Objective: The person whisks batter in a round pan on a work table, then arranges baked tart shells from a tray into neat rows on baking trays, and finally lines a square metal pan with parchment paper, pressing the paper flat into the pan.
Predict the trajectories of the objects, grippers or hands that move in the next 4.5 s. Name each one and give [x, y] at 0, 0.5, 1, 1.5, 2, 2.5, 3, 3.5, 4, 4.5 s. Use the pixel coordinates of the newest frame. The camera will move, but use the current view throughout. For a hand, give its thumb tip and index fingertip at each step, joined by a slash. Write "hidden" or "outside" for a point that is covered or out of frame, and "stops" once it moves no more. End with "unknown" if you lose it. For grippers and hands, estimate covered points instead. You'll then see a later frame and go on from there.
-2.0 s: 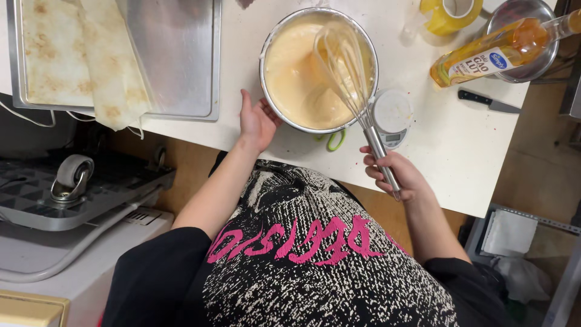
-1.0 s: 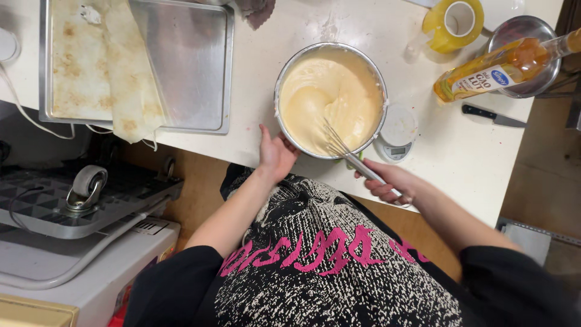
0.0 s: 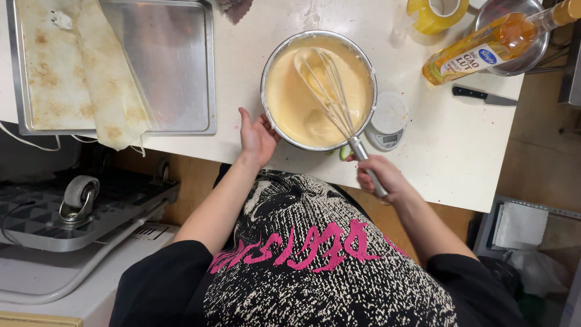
metal balloon whisk: [343, 125] [382, 127] [316, 96] [369, 67] [382, 134] [361, 126] [407, 80] [391, 101] [366, 138] [360, 145]
round metal pan of batter: [319, 91] [323, 100] [332, 108] [329, 108] [323, 104] [321, 103] [325, 93] [324, 93] [318, 92] [315, 93]
left hand: [239, 109]/[272, 114] [239, 103]/[276, 105] [246, 113]/[284, 112] [236, 115]/[279, 115] [230, 110]/[273, 111] [227, 105]/[270, 110] [233, 95]/[274, 100] [240, 106]/[274, 113] [234, 112]/[273, 111] [229, 118]/[268, 113]
right hand: [360, 164]/[348, 160] [430, 148]/[420, 132] [345, 71]/[339, 70] [420, 70]/[416, 65] [407, 140]/[399, 140] [392, 163]/[379, 148] [474, 116]/[467, 87] [447, 127]/[446, 104] [394, 152]/[386, 149] [382, 166]/[377, 164]

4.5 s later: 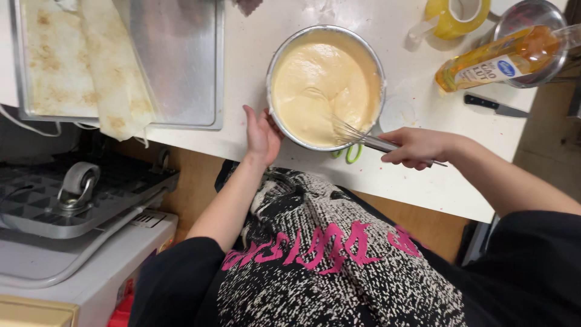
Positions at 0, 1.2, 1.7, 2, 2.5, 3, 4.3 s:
metal balloon whisk: [365, 140] [391, 115] [392, 91] [370, 111] [358, 128] [333, 138] [347, 93]
round metal pan of batter: [326, 88] [324, 89] [327, 88] [316, 82] [311, 84] [307, 85] [319, 80]
left hand: [244, 107]/[280, 104] [239, 109]/[276, 109] [268, 123]/[297, 127] [238, 104]/[268, 103] [244, 119]/[271, 118] [241, 121]/[273, 115] [257, 116]/[283, 107]
right hand: [385, 161]/[380, 159] [414, 158]/[401, 151] [435, 114]/[442, 99] [400, 134]/[395, 111] [385, 145]/[390, 133] [356, 151]/[348, 164] [376, 110]/[378, 101]

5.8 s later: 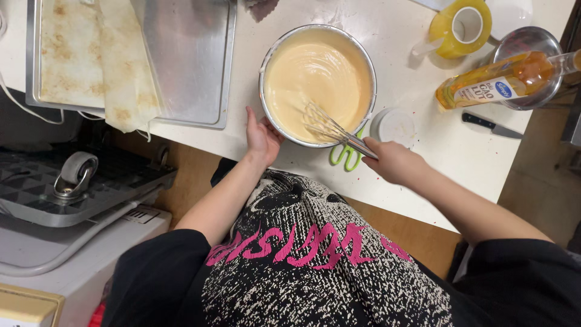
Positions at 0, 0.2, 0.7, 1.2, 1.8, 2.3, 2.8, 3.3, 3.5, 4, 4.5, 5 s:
metal balloon whisk: [345, 138] [349, 138] [355, 118] [352, 113] [332, 135] [321, 139] [351, 126] [372, 130] [369, 118] [344, 66] [369, 163] [333, 155]
round metal pan of batter: [318, 85] [319, 85] [321, 83] [320, 86] [315, 85] [312, 85] [311, 80] [318, 83] [321, 89] [335, 112] [331, 125] [326, 128]
left hand: [246, 107]/[277, 115] [246, 108]/[280, 112] [255, 117]/[283, 123] [254, 118]/[283, 124] [254, 121]/[280, 125] [232, 112]/[270, 113] [232, 108]/[269, 110] [242, 111]/[275, 111] [249, 115]/[279, 118] [270, 131]/[302, 140] [265, 132]/[295, 147] [262, 130]/[288, 151]
right hand: [367, 162]/[369, 153] [364, 152]/[364, 160] [376, 133]/[373, 125] [386, 138]/[385, 122] [350, 163]/[348, 160] [346, 164]/[351, 176] [381, 167]/[357, 154] [401, 174]/[399, 146] [435, 151]/[409, 123] [373, 66]/[368, 63] [408, 184]/[397, 169] [335, 198]/[339, 183]

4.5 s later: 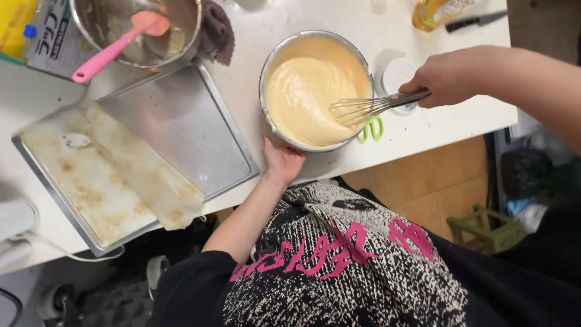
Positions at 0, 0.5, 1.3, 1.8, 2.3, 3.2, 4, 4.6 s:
metal balloon whisk: [378, 105] [339, 118] [377, 113] [346, 136] [342, 105] [302, 95] [324, 95] [257, 60]
round metal pan of batter: [317, 91] [314, 97] [316, 87] [312, 85] [303, 85] [278, 72] [271, 64] [275, 60]
left hand: [262, 134]/[296, 131] [258, 134]/[292, 139] [258, 126]/[292, 127] [254, 126]/[292, 127] [245, 125]/[284, 127] [222, 111]/[262, 113] [218, 106]/[259, 108] [223, 104]/[264, 102]
right hand: [426, 103]/[407, 95] [364, 156]/[358, 139] [425, 125]/[399, 107] [376, 159]/[358, 149] [383, 140]/[381, 118] [327, 120]/[321, 102] [355, 139]/[348, 123] [288, 35]/[284, 36]

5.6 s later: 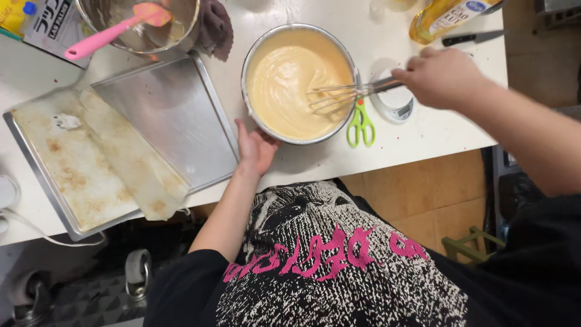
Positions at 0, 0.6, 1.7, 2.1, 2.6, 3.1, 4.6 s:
metal balloon whisk: [359, 91] [336, 88] [326, 118] [344, 94] [325, 69] [332, 90] [348, 68]
round metal pan of batter: [299, 84] [281, 77] [280, 81] [269, 80] [272, 80] [269, 91] [277, 79]
left hand: [236, 120]/[273, 120] [220, 134]/[246, 119] [242, 143]/[258, 122] [197, 126]/[226, 119] [272, 145]/[278, 131] [245, 158]/[256, 145] [211, 133]/[232, 114]
right hand: [413, 81]/[397, 74] [376, 87]/[355, 75] [370, 129]/[353, 135] [395, 112]/[374, 127] [369, 62]/[368, 52] [362, 76]/[357, 65] [400, 69]/[405, 52]

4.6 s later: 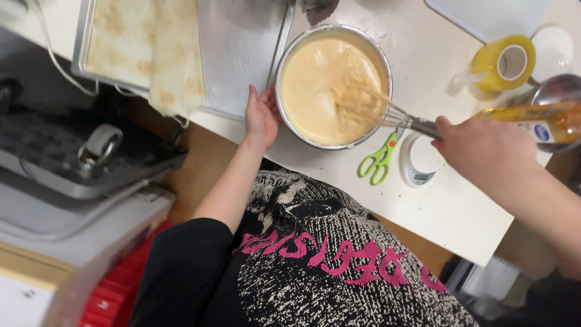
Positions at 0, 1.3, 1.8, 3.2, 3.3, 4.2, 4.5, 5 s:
metal balloon whisk: [399, 118] [385, 158] [337, 152] [366, 150] [370, 150] [381, 164] [356, 161] [354, 141]
round metal pan of batter: [334, 86] [339, 118] [335, 112] stops
left hand: [249, 88]/[277, 86] [263, 115]/[288, 131] [260, 101]/[282, 122] [269, 100]/[292, 121] [271, 100]/[291, 120] [266, 104]/[270, 110] [259, 102]/[264, 106] [255, 109]/[259, 113]
right hand: [439, 149]/[453, 139] [409, 184]/[417, 184] [341, 188]/[347, 179] [377, 196]/[376, 191] [376, 191]/[374, 186] [398, 213]/[407, 197] [369, 203]/[375, 193] [370, 178]/[376, 167]

